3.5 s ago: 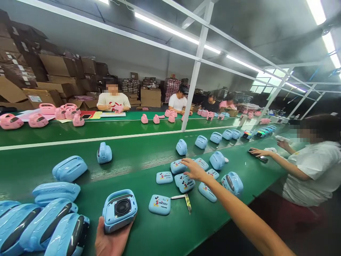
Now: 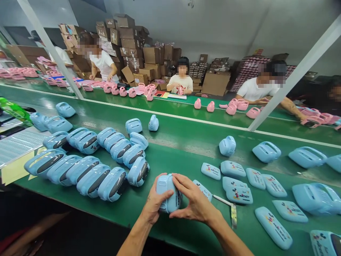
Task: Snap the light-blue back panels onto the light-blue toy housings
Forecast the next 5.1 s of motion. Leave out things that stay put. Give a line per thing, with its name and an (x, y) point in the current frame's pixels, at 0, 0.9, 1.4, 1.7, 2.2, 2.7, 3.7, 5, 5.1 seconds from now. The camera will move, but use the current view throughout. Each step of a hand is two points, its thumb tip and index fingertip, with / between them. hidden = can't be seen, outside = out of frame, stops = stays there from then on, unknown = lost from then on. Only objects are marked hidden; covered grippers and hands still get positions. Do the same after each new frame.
light-blue toy housing: (166, 193) (167, 191) (169, 175) (172, 175) (171, 176) (184, 133) (178, 133) stops
light-blue toy housing: (227, 146) (227, 146) (227, 146) (227, 146) (227, 146) (227, 146) (213, 170) (177, 168) (175, 170)
light-blue Mickey back panel: (176, 193) (177, 191) (174, 179) (173, 183) (172, 183) (181, 134) hidden hidden hidden
left hand: (173, 190)/(167, 175) (175, 183)/(170, 175) (167, 180)/(162, 163) (172, 187)/(170, 166) (173, 186)/(169, 169) (165, 175)/(162, 167) (174, 168)/(192, 166) (174, 179)/(167, 165) (172, 180)/(167, 166)
right hand: (171, 223)/(171, 179) (168, 216)/(169, 175) (181, 178)/(179, 166) (177, 183)/(178, 163) (183, 166)/(174, 168) (185, 131)/(186, 131) (202, 159)/(200, 158) (178, 184)/(180, 166) (172, 187)/(176, 167)

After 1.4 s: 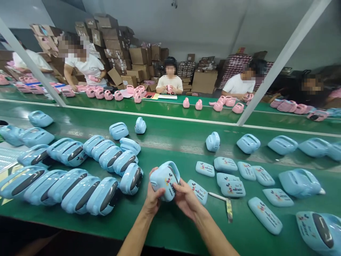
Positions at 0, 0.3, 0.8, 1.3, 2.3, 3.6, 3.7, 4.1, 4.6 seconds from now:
light-blue toy housing: (164, 181) (167, 180) (166, 181) (176, 135) (170, 135) stops
light-blue toy housing: (213, 142) (213, 142) (213, 142) (213, 142) (197, 176) (166, 181) (165, 183) (162, 190) (163, 194)
light-blue Mickey back panel: (169, 184) (168, 188) (167, 188) (173, 136) hidden hidden hidden hidden hidden
light-blue Mickey back panel: hidden hidden hidden hidden hidden (176, 183) (174, 184) (174, 191) (174, 195)
left hand: (161, 186)/(156, 169) (168, 192)/(164, 171) (169, 191)/(164, 174) (160, 180)/(157, 173) (168, 172)/(186, 168) (168, 185)/(161, 170) (166, 186)/(161, 171) (164, 187)/(161, 175) (167, 189)/(162, 179)
right hand: (176, 183)/(173, 169) (172, 188)/(172, 167) (177, 170)/(168, 173) (177, 133)/(178, 133) (195, 160)/(193, 159) (173, 189)/(174, 170) (167, 193)/(170, 171) (167, 222)/(166, 176) (167, 226)/(165, 180)

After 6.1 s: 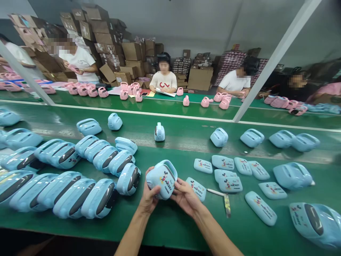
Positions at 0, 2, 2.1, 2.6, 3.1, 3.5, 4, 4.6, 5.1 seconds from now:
light-blue toy housing: (161, 179) (166, 137) stops
light-blue toy housing: (219, 137) (209, 135) (209, 134) (208, 134) (184, 176) (159, 179) (161, 187) (159, 196) (160, 199)
light-blue Mickey back panel: (166, 183) (162, 139) stops
light-blue Mickey back panel: (196, 189) (196, 189) (196, 189) (196, 189) (196, 189) (190, 180) (170, 185) (169, 195) (170, 198)
left hand: (159, 187)/(153, 170) (158, 190)/(159, 186) (159, 189)/(159, 186) (162, 189)/(164, 185) (178, 186)/(180, 170) (150, 177)/(148, 172) (162, 185)/(156, 172) (164, 194)/(158, 178) (165, 193)/(160, 181)
right hand: (175, 183)/(169, 177) (208, 129)/(208, 124) (213, 129)/(210, 126) (206, 130)/(208, 127) (184, 162)/(180, 153) (187, 190)/(188, 174) (165, 192)/(168, 175) (165, 226)/(162, 180) (165, 230)/(162, 182)

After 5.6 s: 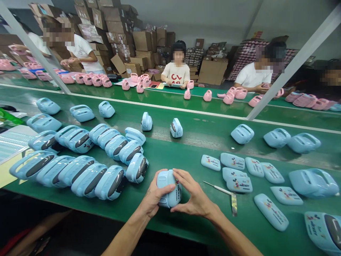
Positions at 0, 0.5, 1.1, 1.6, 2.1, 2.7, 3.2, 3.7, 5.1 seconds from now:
light-blue toy housing: (167, 188) (171, 188) (190, 173) (185, 179) (184, 184) (185, 174) (194, 142) (197, 120) (197, 120)
light-blue toy housing: (242, 134) (242, 134) (242, 134) (242, 134) (242, 134) (242, 134) (242, 134) (224, 127) (176, 172)
light-blue Mickey back panel: (176, 189) (179, 189) (184, 182) (182, 186) (182, 190) (187, 166) (191, 148) (194, 122) (194, 122)
light-blue Mickey back panel: (232, 161) (232, 161) (232, 161) (232, 161) (232, 161) (232, 161) (232, 161) (232, 161) (227, 155)
left hand: (174, 184)/(167, 171) (175, 183)/(169, 172) (176, 188)/(171, 164) (178, 190)/(175, 169) (166, 164)/(177, 166) (166, 164)/(177, 169) (161, 164)/(164, 162) (169, 169)/(170, 168) (166, 178)/(168, 164)
right hand: (171, 215)/(171, 174) (170, 217)/(169, 175) (184, 189)/(187, 166) (181, 192)/(182, 169) (182, 187)/(184, 169) (191, 168)/(181, 169) (197, 134)/(191, 141) (214, 118)/(217, 116) (228, 162)/(228, 151)

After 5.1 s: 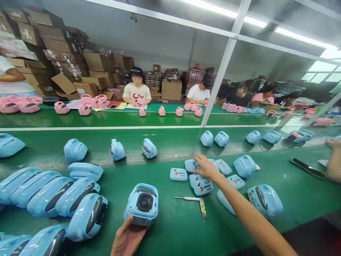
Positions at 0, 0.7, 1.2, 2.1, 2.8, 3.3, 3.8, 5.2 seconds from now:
light-blue toy housing: (142, 205) (140, 211) (139, 209) (133, 227) (138, 227) (135, 237) (131, 216) (142, 213)
light-blue Mickey back panel: (193, 165) (198, 161) (195, 170) (147, 222) (147, 227) (148, 231) (138, 216) (145, 221)
left hand: (133, 216)/(136, 197) (127, 213)/(128, 202) (133, 210)/(130, 199) (137, 220)/(137, 199) (138, 217)/(143, 203) (143, 222)/(142, 205) (131, 218)/(126, 203) (145, 222)/(134, 192)
right hand: (195, 172)/(193, 161) (198, 167)/(198, 160) (194, 166)/(190, 165) outside/(139, 205) outside/(136, 213) outside/(136, 222) (156, 208)/(156, 189) (150, 204)/(153, 192)

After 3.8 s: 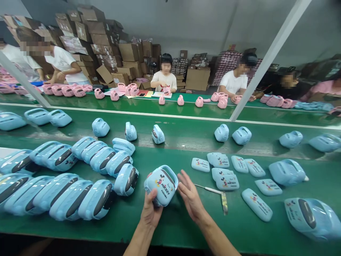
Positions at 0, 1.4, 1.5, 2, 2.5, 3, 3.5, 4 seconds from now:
light-blue toy housing: (161, 185) (170, 182) (169, 180) (163, 190) (162, 201) (161, 193) (167, 184) (165, 183)
light-blue Mickey back panel: (164, 187) (170, 192) (170, 188) (166, 196) (167, 207) (162, 200) (167, 192) hidden
left hand: (157, 187)/(152, 176) (168, 194)/(159, 168) (168, 196)/(158, 169) (157, 187)/(158, 175) (164, 200)/(158, 181) (152, 198)/(153, 177) (152, 170)/(164, 173) (150, 172)/(162, 175)
right hand: (178, 186)/(177, 171) (173, 181)/(175, 172) (176, 176)/(174, 172) (168, 219)/(168, 180) (167, 225)/(161, 193) (178, 197)/(181, 171) (168, 195)/(171, 173) (178, 172)/(168, 170)

